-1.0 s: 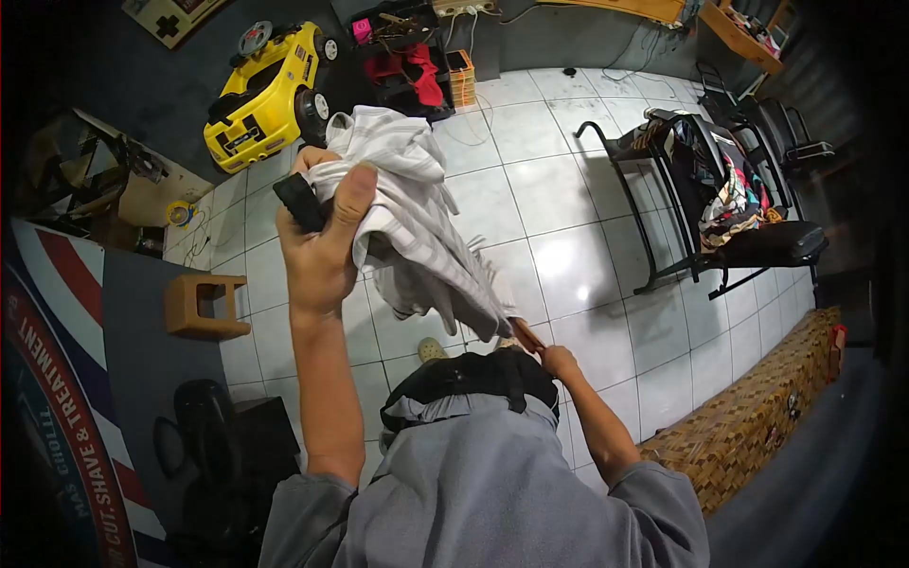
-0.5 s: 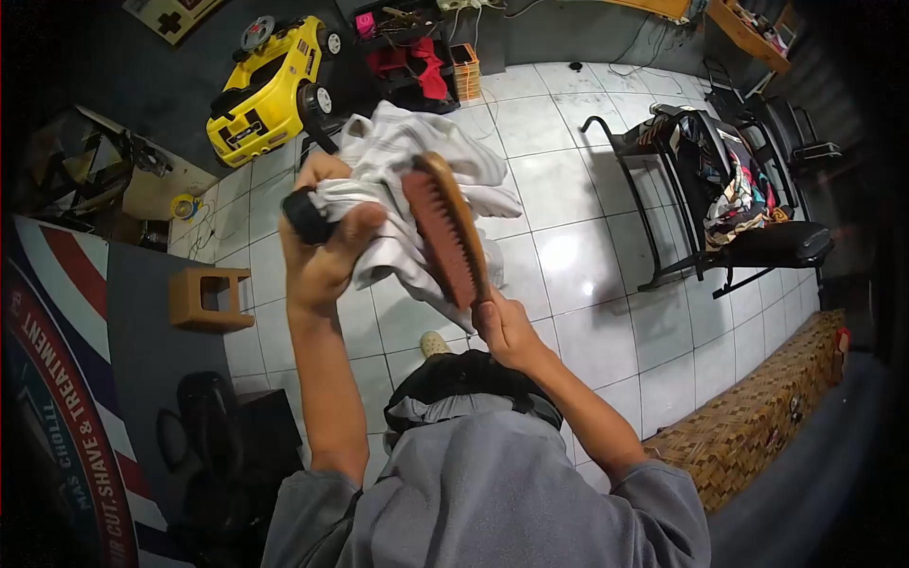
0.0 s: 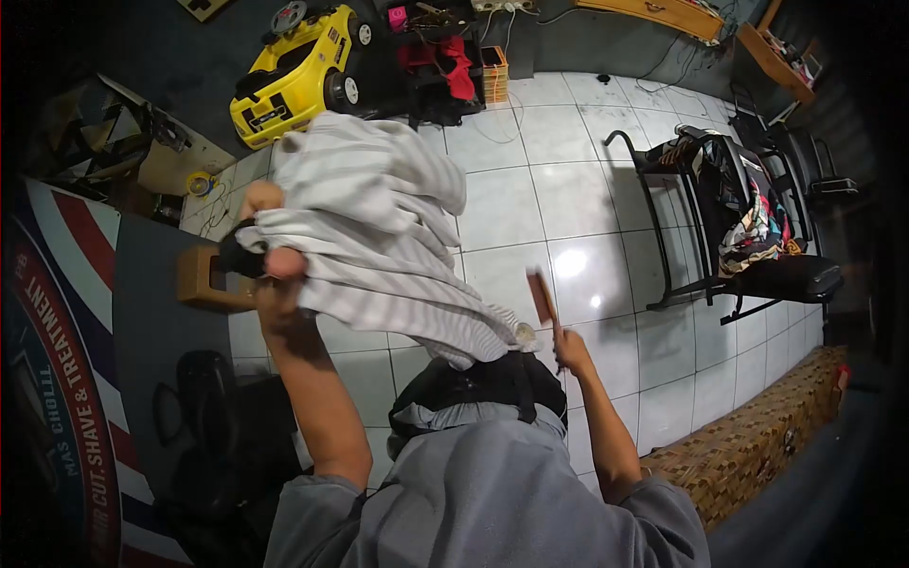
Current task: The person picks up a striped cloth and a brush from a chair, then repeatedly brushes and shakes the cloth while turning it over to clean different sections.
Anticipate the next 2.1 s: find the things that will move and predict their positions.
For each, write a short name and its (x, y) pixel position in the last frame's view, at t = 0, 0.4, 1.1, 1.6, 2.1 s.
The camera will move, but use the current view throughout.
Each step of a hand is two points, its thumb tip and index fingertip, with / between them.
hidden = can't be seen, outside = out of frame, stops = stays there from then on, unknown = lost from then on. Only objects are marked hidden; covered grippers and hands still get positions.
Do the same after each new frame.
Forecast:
white and gray striped cloth: (372, 234) (360, 228) (394, 205) (410, 267) (365, 252)
wooden brush with reddish bristles: (541, 298) (451, 297) (476, 245) (542, 256) (504, 322)
left hand: (284, 261)/(283, 214) (305, 268)/(301, 221) (369, 237)/(339, 186) (331, 193)/(330, 198) (268, 204)/(286, 207)
right hand: (555, 326)/(552, 343) (498, 331)/(500, 333) (504, 302)/(494, 313) (544, 294)/(539, 314) (521, 344)/(526, 346)

